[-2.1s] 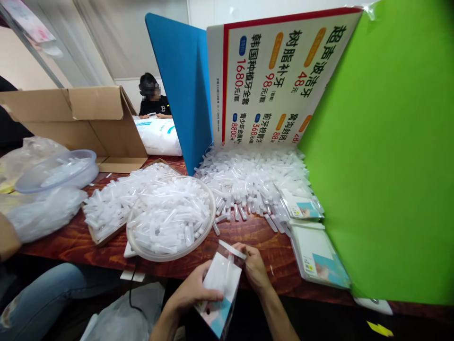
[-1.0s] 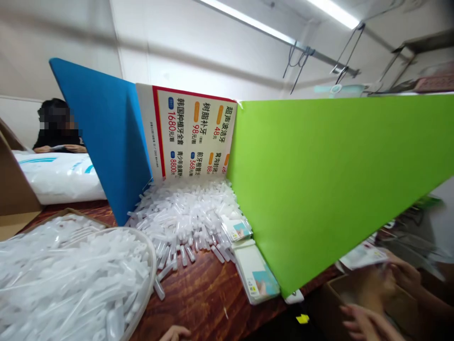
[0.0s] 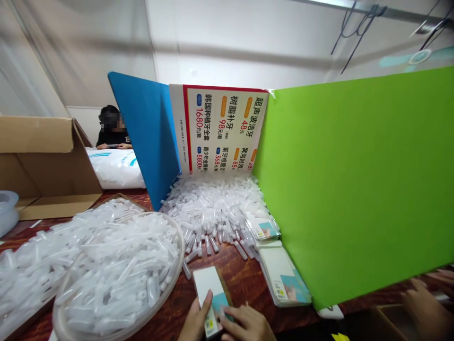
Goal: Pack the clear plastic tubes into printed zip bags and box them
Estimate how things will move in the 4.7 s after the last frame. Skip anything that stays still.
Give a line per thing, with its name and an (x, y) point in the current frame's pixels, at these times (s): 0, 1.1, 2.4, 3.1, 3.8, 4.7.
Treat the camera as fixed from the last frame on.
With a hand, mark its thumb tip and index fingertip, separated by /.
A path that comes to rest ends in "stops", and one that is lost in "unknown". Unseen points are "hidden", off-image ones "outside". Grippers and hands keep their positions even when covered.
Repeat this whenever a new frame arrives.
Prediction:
printed zip bag with white and teal card: (212, 300) (209, 337) outside outside outside hidden
left hand: (207, 292)/(217, 295) (207, 330)/(211, 325) outside/(192, 328) outside/(163, 339) (185, 340)/(183, 327) (218, 315)/(219, 305)
right hand: (233, 329)/(222, 320) (224, 301)/(220, 277) (209, 296)/(200, 298) (163, 260)/(160, 254) (206, 297)/(208, 291) unknown

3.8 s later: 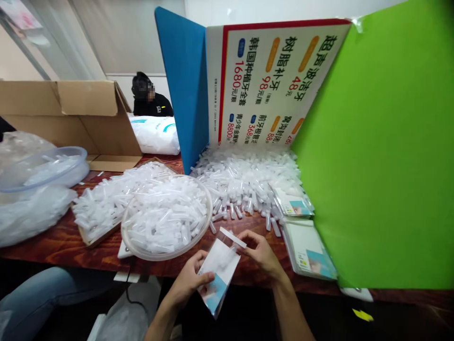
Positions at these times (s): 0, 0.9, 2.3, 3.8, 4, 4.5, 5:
printed zip bag with white and teal card: (309, 250) (309, 250) (219, 265) (213, 305) (209, 310) (191, 310) (194, 306)
left hand: (215, 272)/(212, 264) (241, 264)/(242, 257) (217, 260)/(219, 260) (215, 271)/(215, 293) (212, 273)/(215, 296) (186, 287)/(201, 286) (172, 279)/(190, 282)

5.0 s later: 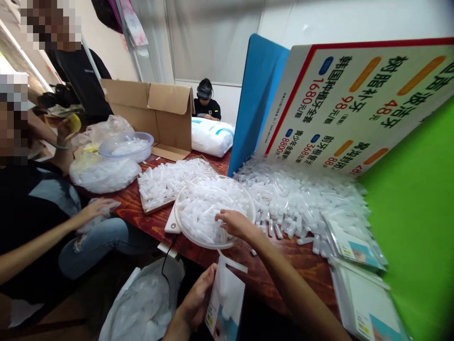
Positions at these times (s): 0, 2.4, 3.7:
printed zip bag with white and teal card: (369, 308) (369, 308) (249, 276)
left hand: (215, 267)/(227, 277) (272, 276)/(269, 263) (264, 263)/(257, 252)
right hand: (221, 224)/(216, 225) outside (283, 269)/(278, 266)

